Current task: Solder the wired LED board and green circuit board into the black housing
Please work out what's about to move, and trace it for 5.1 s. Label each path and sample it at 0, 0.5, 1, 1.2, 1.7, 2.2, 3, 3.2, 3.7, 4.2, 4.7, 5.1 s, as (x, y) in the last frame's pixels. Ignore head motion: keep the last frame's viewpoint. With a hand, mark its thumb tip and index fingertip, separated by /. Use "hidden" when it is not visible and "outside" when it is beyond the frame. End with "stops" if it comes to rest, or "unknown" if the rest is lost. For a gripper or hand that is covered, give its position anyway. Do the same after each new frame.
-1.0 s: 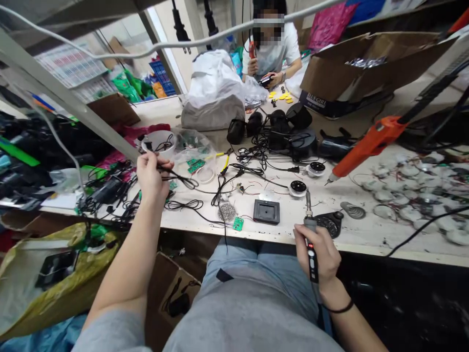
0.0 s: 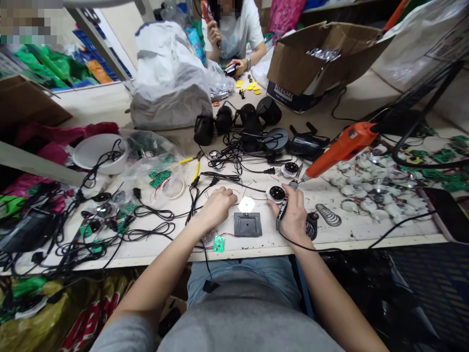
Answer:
soldering iron: (286, 202) (275, 210) (260, 219) (254, 217) (269, 215) (294, 204) (283, 229) (281, 234) (289, 224) (292, 220) (284, 235) (278, 247)
round black and white lens module: (277, 195) (257, 198) (221, 208) (223, 210) (236, 206) (253, 189) (251, 229) (249, 234) (258, 224) (263, 222) (253, 239) (250, 247)
white wired LED board: (247, 204) (247, 204) (247, 204) (247, 204) (247, 202) (246, 200) (225, 192) (226, 193) (229, 200) (224, 205) (221, 198) (224, 199)
left hand: (223, 201)/(232, 207) (254, 218)/(250, 193) (232, 219)/(229, 199) (233, 223)/(227, 199) (242, 215)/(238, 193) (243, 204)/(244, 196) (216, 196)/(219, 200) (215, 199)/(218, 196) (225, 208)/(222, 198) (222, 207)/(224, 198) (219, 202)/(219, 192) (221, 201)/(222, 193)
right hand: (271, 198)/(281, 185) (255, 203)/(267, 188) (246, 211)/(245, 201) (242, 212)/(240, 203) (249, 207)/(253, 195) (265, 192)/(278, 179) (265, 224)/(266, 214) (265, 229)/(264, 218) (273, 219)/(274, 208) (276, 216)/(277, 206) (266, 231)/(265, 222) (263, 239)/(260, 230)

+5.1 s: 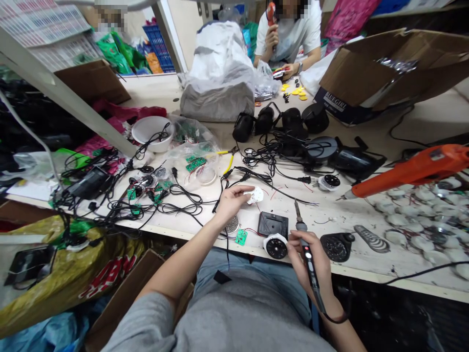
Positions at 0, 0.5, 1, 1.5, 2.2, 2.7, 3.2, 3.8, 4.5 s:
soldering iron: (307, 254) (305, 255) (304, 255) (310, 251) (312, 213) (294, 208) (295, 209) (300, 210) (317, 229)
round black and white lens module: (276, 246) (274, 248) (275, 249) (277, 243) (284, 208) (274, 199) (274, 201) (274, 198) (281, 205)
white wired LED board: (256, 195) (256, 198) (254, 199) (258, 193) (265, 187) (266, 195) (264, 198) (263, 194) (265, 184)
left hand: (251, 196)/(254, 188) (249, 195)/(253, 188) (248, 197)/(251, 190) (251, 191)/(257, 187) (257, 182)/(264, 181) (270, 194)/(267, 185) (277, 201)/(268, 201) (271, 195)/(264, 192) (270, 187)/(262, 184)
right hand: (289, 243)/(289, 232) (289, 245)/(288, 234) (288, 245)/(287, 235) (291, 241)/(291, 231) (300, 206)/(299, 198) (280, 196)/(281, 192) (280, 199)/(282, 196) (284, 199)/(287, 196) (302, 217)/(303, 215)

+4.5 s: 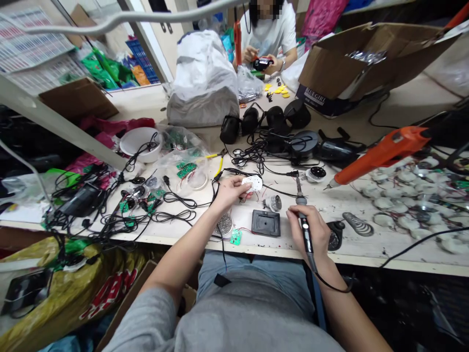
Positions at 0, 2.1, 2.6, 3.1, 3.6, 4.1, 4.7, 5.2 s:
soldering iron: (304, 221) (302, 247) (303, 248) (302, 248) (302, 246) (312, 252) (307, 251) (274, 227)
white wired LED board: (253, 183) (253, 185) (253, 185) (252, 186) (238, 195) (243, 212) (261, 220) (256, 220)
right hand: (290, 211)/(290, 209) (291, 235)/(288, 228) (290, 236)/(289, 228) (290, 235)/(288, 230) (289, 233)/(288, 228) (296, 237)/(295, 233) (289, 237)/(284, 224) (266, 221)/(260, 212)

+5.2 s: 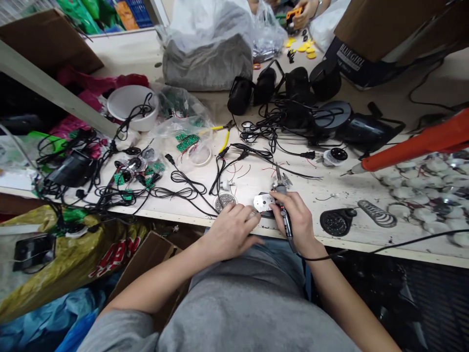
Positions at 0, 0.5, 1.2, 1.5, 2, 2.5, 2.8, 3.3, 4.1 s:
soldering iron: (284, 210) (316, 234) (314, 255) (313, 256) (306, 260) (306, 256) (321, 259) (330, 259) (333, 261)
white wired LED board: (264, 202) (269, 200) (269, 201) (269, 201) (270, 200) (270, 201) (265, 197) (266, 195) (256, 186)
left hand: (262, 234)/(259, 216) (257, 211)/(263, 202) (256, 211)/(264, 201) (257, 211)/(264, 201) (254, 212)/(265, 202) (254, 213)/(265, 202) (250, 211)/(261, 195) (253, 204)/(261, 193) (250, 195)/(262, 183)
right hand: (274, 204)/(269, 194) (295, 219)/(290, 205) (295, 240)/(283, 230) (293, 239)/(282, 229) (290, 243)/(280, 232) (288, 240)/(278, 231) (303, 242)/(291, 232) (311, 241)/(301, 231) (310, 242)/(303, 231)

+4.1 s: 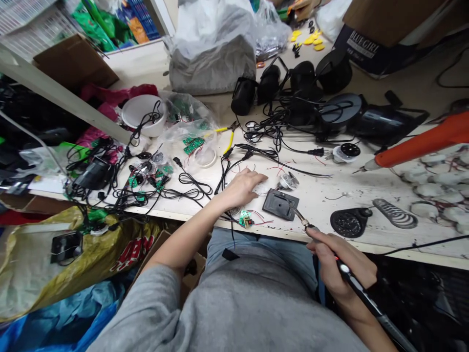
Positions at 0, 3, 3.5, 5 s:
soldering iron: (340, 262) (347, 246) (296, 220) (254, 193)
green circuit board: hidden (195, 141) (266, 200) (213, 207)
left hand: (255, 195)/(267, 182) (205, 142)/(198, 144) (267, 200)/(262, 185) (218, 192)/(222, 196)
right hand: (316, 242)/(308, 230) (324, 228)/(323, 213) (278, 207)/(283, 193) (266, 198)/(241, 183)

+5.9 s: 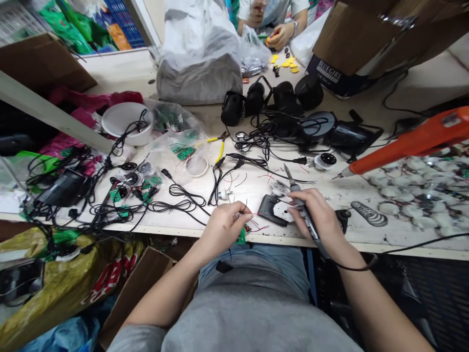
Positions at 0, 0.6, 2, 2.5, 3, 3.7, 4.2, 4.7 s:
soldering iron: (303, 209) (283, 209) (381, 283) (369, 283) (323, 268) (317, 265) (317, 266) (325, 266)
white wired LED board: (284, 210) (272, 207) stops
left hand: (251, 215)/(250, 219) (262, 217)/(261, 223) (263, 213)/(261, 219) (261, 215)/(259, 220) (265, 219)/(265, 223) stops
right hand: (292, 204)/(286, 194) (279, 206)/(270, 195) (361, 258)/(357, 249) (343, 259)/(343, 245) (304, 249)/(297, 239) (297, 247)/(291, 236) (299, 248)/(292, 237) (306, 247)/(299, 238)

